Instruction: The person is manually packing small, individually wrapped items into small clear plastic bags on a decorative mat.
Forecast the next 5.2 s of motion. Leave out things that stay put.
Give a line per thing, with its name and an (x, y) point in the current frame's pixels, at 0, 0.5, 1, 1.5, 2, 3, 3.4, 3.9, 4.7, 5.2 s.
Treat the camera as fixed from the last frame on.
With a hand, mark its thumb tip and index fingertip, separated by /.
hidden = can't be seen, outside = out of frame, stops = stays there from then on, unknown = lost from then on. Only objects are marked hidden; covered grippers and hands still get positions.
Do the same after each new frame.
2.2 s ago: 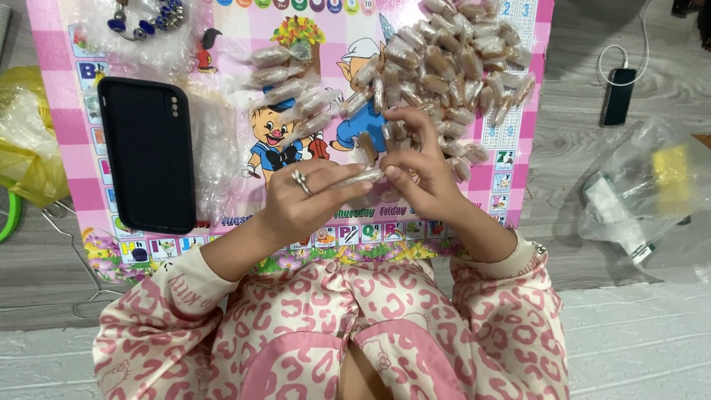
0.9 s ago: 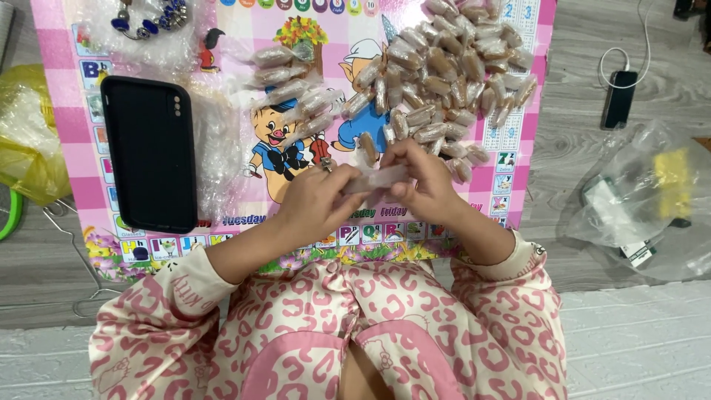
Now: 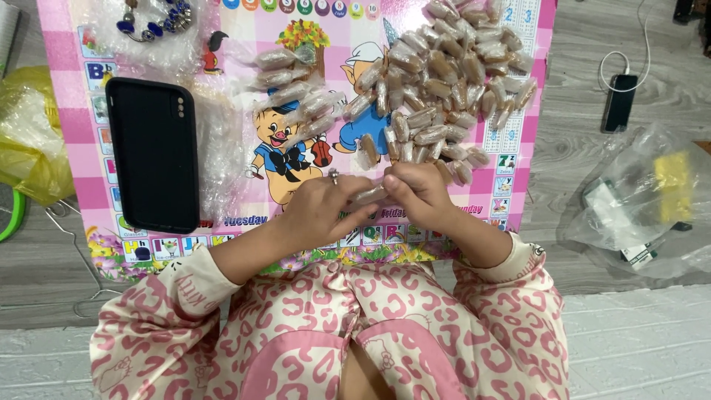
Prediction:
wrapped brown candy: (371, 194) (374, 199) (371, 198) (364, 205) (361, 198) (363, 195) (364, 196) (364, 202) (362, 205) (332, 163)
left hand: (370, 207)/(370, 186) (361, 191)/(373, 202) (371, 210)/(367, 190) (356, 204)/(358, 229) (364, 204)/(368, 194) (358, 193)/(370, 203) (358, 192)/(371, 200) (360, 194)/(372, 215) (358, 190)/(358, 226) (341, 166)/(326, 159)
right hand: (391, 176)/(391, 200) (386, 190)/(390, 189) (382, 183)/(397, 197) (371, 232)/(373, 204) (376, 180)/(391, 193) (373, 189)/(388, 192) (373, 190)/(387, 192) (374, 204)/(383, 199) (371, 207)/(381, 199) (402, 195)/(390, 179)

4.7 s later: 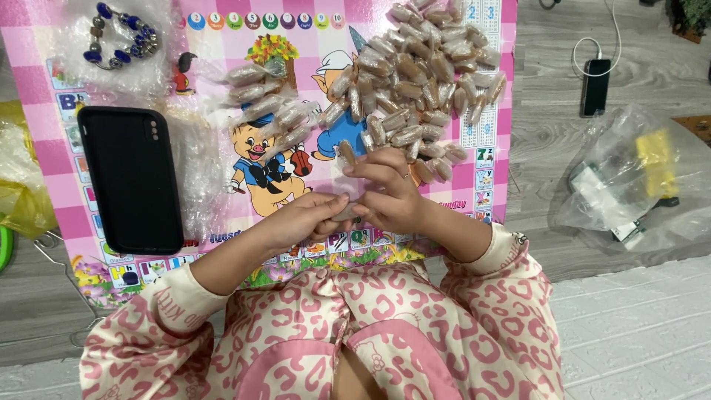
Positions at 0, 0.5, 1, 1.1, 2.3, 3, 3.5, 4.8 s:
wrapped brown candy: (347, 210) (313, 172) (302, 122) stops
clear plastic wrapper: hidden hidden hidden (196, 183) (199, 185) (335, 199) (337, 179) (327, 186)
wrapped brown candy: hidden hidden hidden hidden hidden hidden (440, 90) (407, 123)
left hand: (341, 195)/(346, 231) (320, 174)/(306, 168) (219, 174)/(195, 166) (208, 181)/(200, 178) (247, 216)/(222, 180) (352, 255)/(332, 168) (322, 182)/(336, 157) (331, 187)/(330, 182)
right hand: (353, 211)/(364, 203) (380, 197)/(370, 182) (373, 184)/(369, 193) (371, 186)/(366, 191) (363, 170)/(353, 150) (351, 189)/(348, 180) (439, 105)/(437, 89) (418, 134)/(423, 114)

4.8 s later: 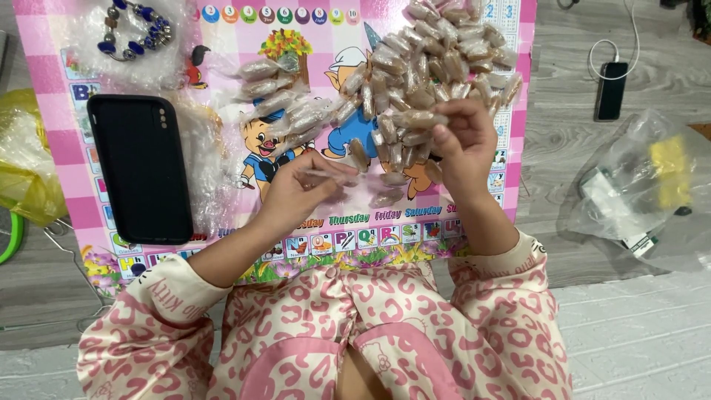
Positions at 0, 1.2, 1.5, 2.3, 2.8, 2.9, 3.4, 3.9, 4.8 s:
clear plastic wrapper: (337, 180) (354, 176) (347, 180) (325, 172) (312, 169) (314, 167) (310, 166) (304, 163) (347, 187)
wrapped brown candy: (420, 119) (350, 173) (343, 171) (386, 131) hidden hidden hidden hidden (361, 177)
left hand: (340, 181)/(339, 176) (342, 187)/(352, 164) (340, 181)/(347, 151) (319, 164)/(330, 165) (291, 154)/(310, 156) (293, 152)/(312, 155) (288, 155)/(310, 153) (275, 152)/(305, 135) (318, 179)/(348, 158)
right hand: (431, 129)/(437, 109) (358, 181)/(370, 128) (365, 184)/(364, 175) (392, 138)/(391, 131) (407, 131)/(406, 131) (408, 133)/(405, 131) (439, 116)/(426, 110) (416, 149)/(399, 150) (361, 183)/(361, 166)

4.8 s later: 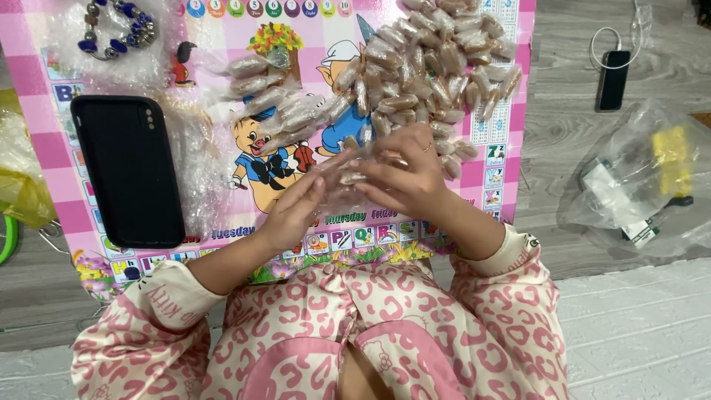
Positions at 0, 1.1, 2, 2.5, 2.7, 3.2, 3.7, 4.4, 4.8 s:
clear plastic wrapper: (342, 187) (338, 183) (338, 185) (339, 183) (333, 181) (347, 182) (336, 187) (328, 186) (326, 179)
wrapped brown candy: (355, 177) (340, 177) (337, 179) (342, 180) (337, 177) (346, 180) (336, 185) (328, 184) (326, 177)
left hand: (312, 179)/(343, 157) (334, 185)/(346, 169) (329, 185)/(333, 153) (336, 186)/(340, 147) (337, 184)/(343, 151) (339, 189)/(350, 160) (339, 193)/(354, 180) (332, 195)/(346, 170) (335, 188)/(344, 164)
right hand: (356, 182)/(355, 165) (350, 185)/(357, 156) (367, 191)/(352, 174) (350, 187)/(347, 170) (352, 185)/(347, 169) (360, 187)/(349, 174) (365, 186)/(352, 185) (355, 184)/(344, 189) (352, 180)/(340, 182)

